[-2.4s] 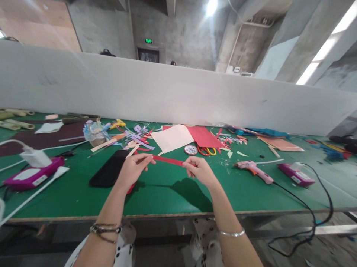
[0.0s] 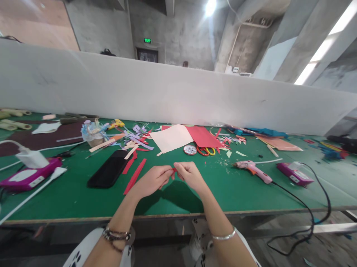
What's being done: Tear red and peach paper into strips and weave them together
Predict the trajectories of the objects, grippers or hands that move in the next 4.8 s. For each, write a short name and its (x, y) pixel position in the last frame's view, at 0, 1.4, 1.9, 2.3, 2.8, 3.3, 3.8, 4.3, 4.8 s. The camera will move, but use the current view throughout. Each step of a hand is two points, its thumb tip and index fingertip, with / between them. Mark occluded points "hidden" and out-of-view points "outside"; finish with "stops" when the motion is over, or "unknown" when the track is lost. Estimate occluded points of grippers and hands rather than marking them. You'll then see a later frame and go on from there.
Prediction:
red paper strip: (173, 173) (150, 169) (153, 162) (156, 156) stops
red paper sheet: (203, 136) (203, 136) (203, 136) (201, 131) (199, 124) (184, 131) (178, 136) stops
left hand: (174, 170)/(172, 182) (144, 172)/(146, 170) (160, 171)/(164, 164) (157, 172)/(161, 167) (160, 170)/(163, 168) stops
right hand: (174, 163)/(178, 180) (207, 144)/(207, 143) unknown

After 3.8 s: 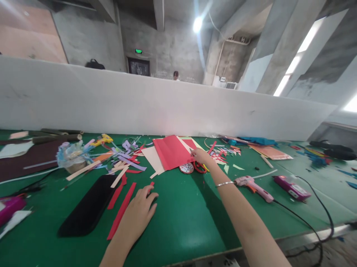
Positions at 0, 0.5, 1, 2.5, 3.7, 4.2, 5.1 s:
red paper strip: (211, 148) (211, 148) (210, 150) (178, 226) (168, 228) (162, 247) (167, 231)
left hand: (154, 202)/(159, 199) (154, 202)/(159, 199) (154, 202)/(159, 200) (178, 213)/(187, 224) (165, 201)/(161, 214) (160, 196)/(155, 214) (175, 202)/(174, 190)
right hand: (194, 157)/(191, 157) (198, 166)/(198, 165) (200, 160)/(196, 158) (185, 184)/(185, 188) (166, 220)/(165, 210) (163, 217)/(163, 220) (170, 192)/(165, 193)

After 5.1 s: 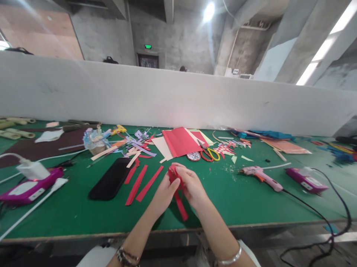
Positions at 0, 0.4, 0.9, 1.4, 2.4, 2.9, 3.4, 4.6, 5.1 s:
red paper strip: (173, 174) (177, 169) (180, 192) (178, 190) (181, 189) (184, 180) (177, 186) (174, 179) (174, 179)
left hand: (181, 176)/(180, 169) (182, 181)/(186, 193) (178, 185)/(179, 206) (178, 186)/(183, 204) (187, 182)/(180, 196) (183, 183)/(180, 191) (180, 189)/(175, 196) (174, 180)/(171, 186) (173, 180)/(173, 183)
right hand: (176, 167)/(172, 170) (184, 163)/(183, 168) (185, 164)/(180, 162) (186, 173)/(187, 175) (183, 176)/(185, 176) (191, 170)/(192, 170) (176, 188)/(174, 184) (180, 180)/(181, 187) (179, 179)/(181, 186)

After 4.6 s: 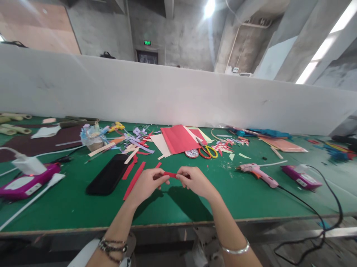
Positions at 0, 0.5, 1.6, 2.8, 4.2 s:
red paper strip: (171, 175) (171, 175) (171, 174) (172, 167) (173, 172)
left hand: (171, 176)/(168, 182) (170, 176)/(170, 179) (170, 173)/(170, 185) (155, 166)/(157, 180) (164, 170)/(165, 178)
right hand: (177, 176)/(178, 183) (176, 175)/(178, 181) (175, 175)/(178, 181) (191, 166)/(190, 173) (183, 168)/(181, 159)

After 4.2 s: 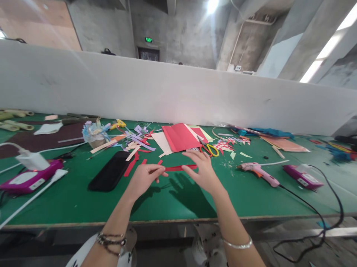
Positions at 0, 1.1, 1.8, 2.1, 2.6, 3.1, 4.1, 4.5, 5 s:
red paper strip: (174, 169) (172, 170) (172, 165) (173, 164) (173, 164) (175, 166) (179, 172) (182, 169) (180, 178)
left hand: (166, 167)/(166, 175) (168, 168)/(170, 174) (158, 163)/(158, 171) (155, 163)/(156, 171) (155, 162)/(156, 170) (177, 171)/(177, 177) (177, 173)/(174, 185) (172, 173)/(165, 185) (172, 170)/(177, 171)
right hand: (184, 165)/(182, 156) (176, 169)/(177, 176) (187, 167)/(187, 173) (192, 163)/(191, 170) (193, 162)/(193, 169) (180, 172)/(182, 183) (181, 164)/(188, 178) (195, 157)/(202, 171) (193, 162)/(202, 174)

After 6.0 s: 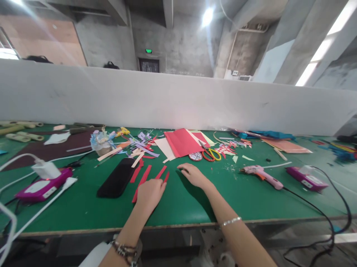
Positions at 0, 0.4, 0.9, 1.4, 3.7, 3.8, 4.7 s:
peach paper sheet: (165, 148) (165, 148) (165, 146) (163, 142) (191, 181) (192, 180) (200, 191)
left hand: (166, 181)/(161, 191) (170, 186)/(171, 177) (171, 189)/(172, 179) (171, 189)/(172, 179) unknown
right hand: (182, 170)/(177, 169) (175, 161)/(177, 153) (178, 151)/(175, 152) (179, 144)/(178, 146) (190, 204)/(179, 198) (195, 198)/(183, 193) (208, 214)/(198, 216)

